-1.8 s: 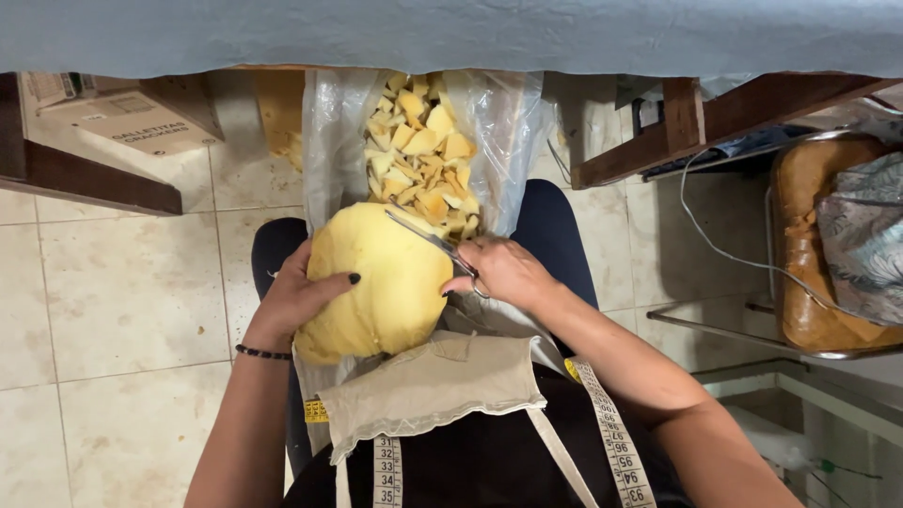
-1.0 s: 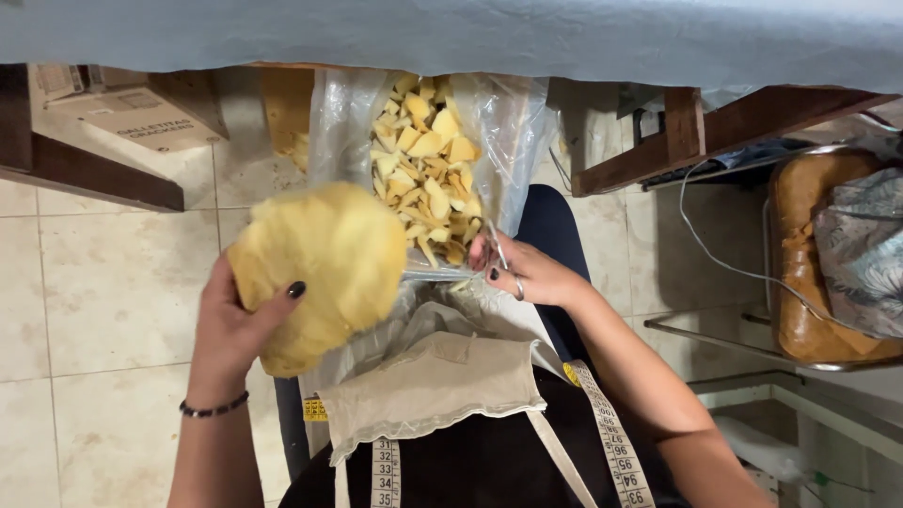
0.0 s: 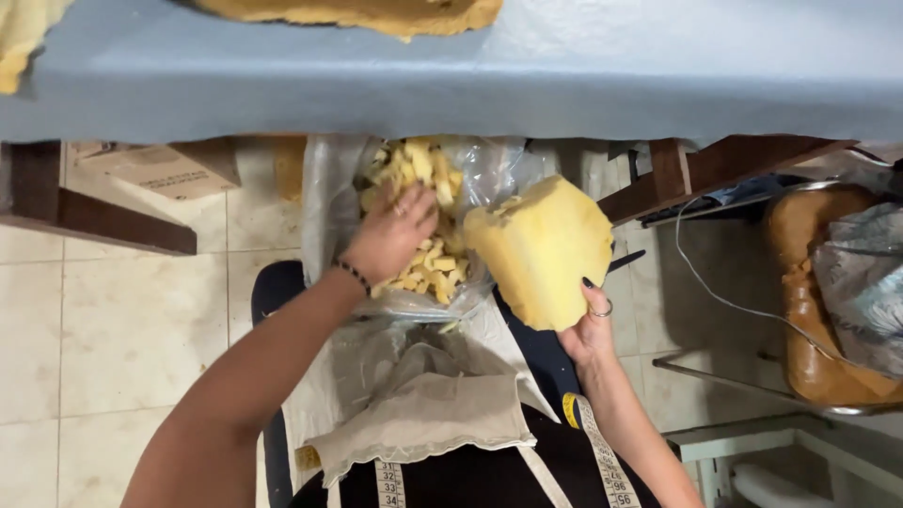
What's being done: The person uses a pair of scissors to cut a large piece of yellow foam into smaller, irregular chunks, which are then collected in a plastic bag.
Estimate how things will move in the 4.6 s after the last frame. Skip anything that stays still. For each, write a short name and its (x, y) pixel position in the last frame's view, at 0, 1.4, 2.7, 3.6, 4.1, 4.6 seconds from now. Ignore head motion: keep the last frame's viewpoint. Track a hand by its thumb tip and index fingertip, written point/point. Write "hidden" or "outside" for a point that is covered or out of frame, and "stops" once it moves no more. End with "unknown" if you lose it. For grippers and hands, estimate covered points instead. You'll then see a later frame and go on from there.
large yellow foam piece: (542, 250) (486, 250) (308, 303) (324, 309) (308, 310) (335, 312)
metal scissors: (615, 265) hidden (432, 300) (439, 301) (454, 302) (434, 295)
left hand: (428, 226)/(438, 208) (376, 267)/(377, 226) (318, 336)/(302, 304) (333, 344)/(322, 312) (318, 338)/(303, 313) (351, 355)/(330, 328)
right hand: (581, 278)/(561, 258) (531, 272)/(516, 248) (416, 348)/(440, 347) (425, 350)/(451, 333) (440, 347)/(453, 328) (419, 345)/(452, 319)

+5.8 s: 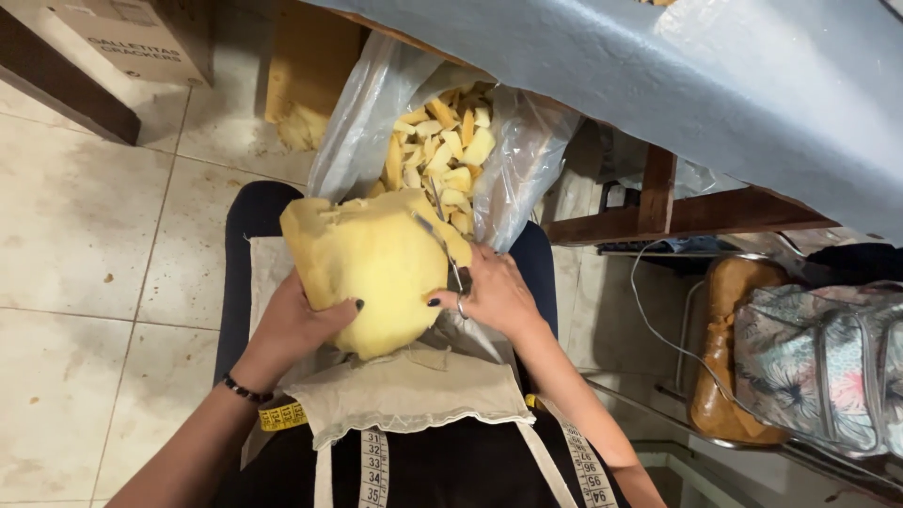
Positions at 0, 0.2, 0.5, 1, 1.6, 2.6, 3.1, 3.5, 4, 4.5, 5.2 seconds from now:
large yellow foam piece: (370, 268) (364, 265) (352, 256) (361, 256) (354, 259) (367, 271) stops
metal scissors: (447, 254) (445, 247) (466, 252) (448, 265) (477, 254) (442, 270) (461, 270) (452, 275) (453, 267) (441, 273) (447, 267)
left hand: (365, 298)/(346, 262) (364, 295)/(341, 259) (353, 281)/(334, 247) (361, 290)/(353, 260) (343, 290)/(338, 247) (363, 271)/(344, 245) (353, 266)/(334, 237) (362, 276)/(352, 234) (352, 270)/(344, 233) stops
right hand: (419, 301)/(451, 250) (428, 292)/(450, 285) (448, 287)/(456, 278) (422, 317)/(442, 303) (452, 299)/(457, 280) (425, 319)/(449, 304) (447, 307)/(456, 298) (433, 327)/(451, 300) (444, 311)/(460, 306) (426, 325)/(453, 274) (434, 308)/(456, 304)

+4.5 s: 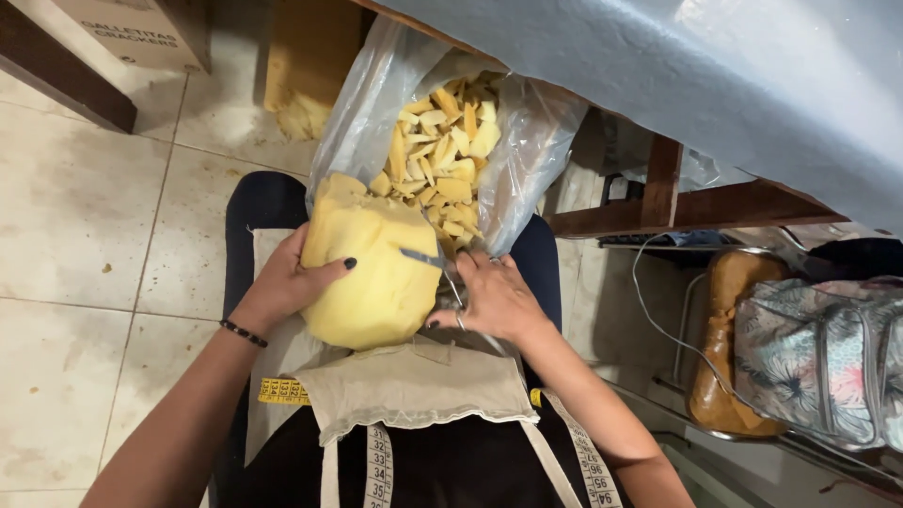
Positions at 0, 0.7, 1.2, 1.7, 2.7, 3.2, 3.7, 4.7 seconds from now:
large yellow foam piece: (370, 265) (369, 263) (362, 260) (362, 255) (355, 245) (350, 239) (445, 219) (388, 235)
metal scissors: (444, 268) (450, 261) (447, 289) (436, 268) (429, 266) (463, 261) (535, 235) (456, 259)
left hand: (353, 264)/(346, 230) (354, 259)/(343, 226) (354, 254)/(343, 229) (353, 250)/(340, 226) (349, 236)/(331, 217) (342, 228)/(323, 210) (442, 276)/(473, 276) (390, 289)/(376, 251)
right hand: (430, 320)/(457, 268) (437, 303)/(459, 298) (425, 335)/(434, 295) (413, 308)/(438, 311) (408, 313)/(432, 302) (470, 291)/(451, 317) (494, 249)/(482, 240) (433, 306)/(452, 277)

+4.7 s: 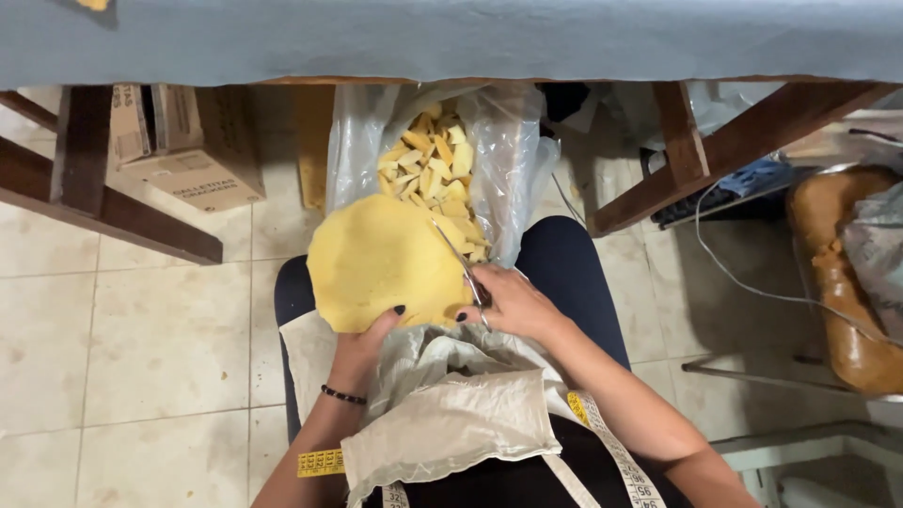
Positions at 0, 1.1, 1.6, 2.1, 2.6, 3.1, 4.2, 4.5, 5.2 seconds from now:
large yellow foam piece: (391, 262) (396, 265) (388, 260) (383, 260) (376, 263) (396, 273) (342, 256) (338, 255) (337, 267)
metal scissors: (466, 268) (473, 266) (460, 261) (475, 279) (455, 282) (468, 280) (447, 272) (453, 268) (439, 281)
left hand: (404, 308)/(387, 281) (410, 307)/(388, 273) (399, 295)/(379, 269) (392, 300)/(372, 270) (385, 314)/(373, 299) (406, 304)/(388, 285) (400, 295)/(373, 263) (400, 296)/(367, 262) (405, 303)/(379, 280)
right hand: (454, 317)/(470, 287) (465, 321)/(486, 279) (453, 302)/(478, 296) (482, 314)/(470, 313) (445, 322)/(462, 325) (462, 311)/(468, 312) (440, 320)/(461, 310) (450, 312)/(466, 313) (433, 322)/(453, 317)

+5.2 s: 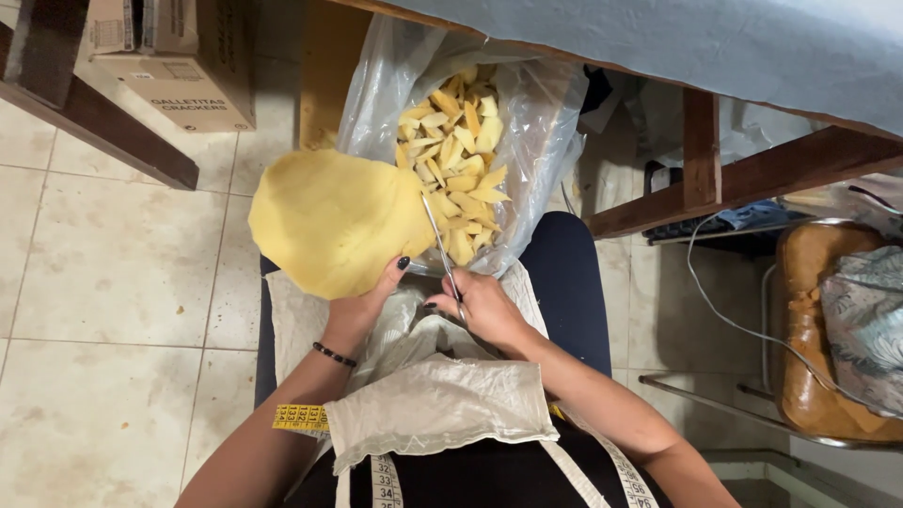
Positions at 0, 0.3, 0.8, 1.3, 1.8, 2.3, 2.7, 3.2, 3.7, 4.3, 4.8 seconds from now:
large yellow foam piece: (339, 222) (336, 214) (370, 219) (365, 213) (374, 208) (376, 212) (369, 206) (368, 212) (370, 206) (389, 221) (386, 217)
metal scissors: (444, 257) (446, 255) (458, 252) (455, 243) (473, 258) (459, 244) (472, 241) (454, 253) (468, 238) (462, 239) (475, 236)
left hand: (405, 273)/(381, 244) (401, 261)/(376, 231) (412, 283)/(387, 244) (407, 276)/(391, 240) (408, 275)/(390, 240) (407, 280)/(393, 243) (408, 263)/(385, 231) (409, 279)/(395, 253) (407, 268)/(387, 237) (410, 286)/(399, 252) (405, 280)/(396, 243)
right hand: (431, 299)/(451, 297) (434, 298)/(453, 299) (440, 298)/(464, 282) (441, 289)/(464, 286) (454, 302)/(470, 281) (445, 287)/(470, 280) (453, 282)/(467, 273) (440, 296)/(461, 288) (453, 286)/(470, 286) (443, 284)/(472, 274) (459, 274)/(479, 275)

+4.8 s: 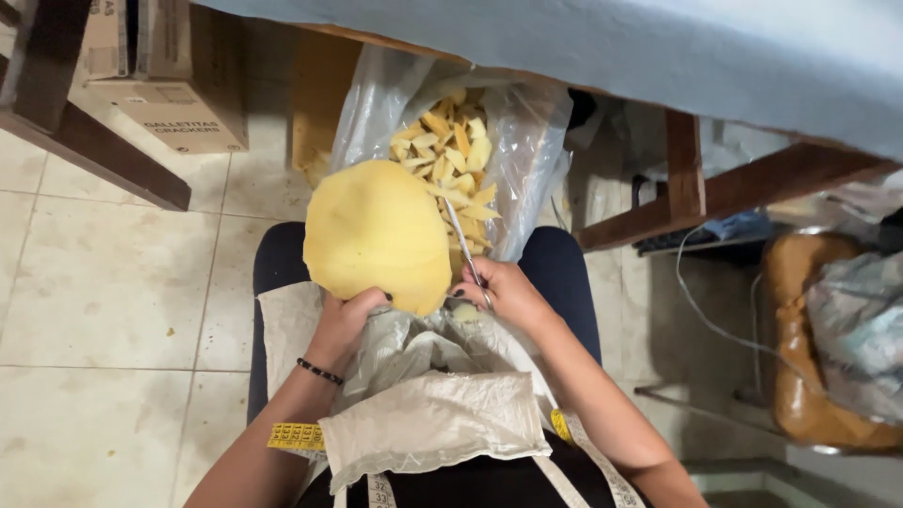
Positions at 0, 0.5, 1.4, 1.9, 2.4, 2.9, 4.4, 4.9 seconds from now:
large yellow foam piece: (378, 236) (386, 248) (405, 259) (391, 258) (407, 274) (406, 277) (376, 237) (378, 240)
metal scissors: (466, 253) (457, 254) (467, 256) (471, 244) (474, 240) (480, 244) (508, 255) (470, 273)
left hand: (397, 297)/(389, 261) (389, 306)/(387, 278) (394, 312)/(400, 277) (385, 305)/(390, 262) (388, 313)/(399, 275) (390, 312)/(399, 276) (386, 259)/(361, 233) (380, 254)/(373, 240)
right hand: (451, 290)/(471, 291) (448, 307)/(467, 287) (449, 305)/(470, 280) (467, 288)/(483, 289) (471, 289)/(496, 270) (476, 286)/(497, 287) (487, 286)/(483, 280) (457, 322)/(469, 288)

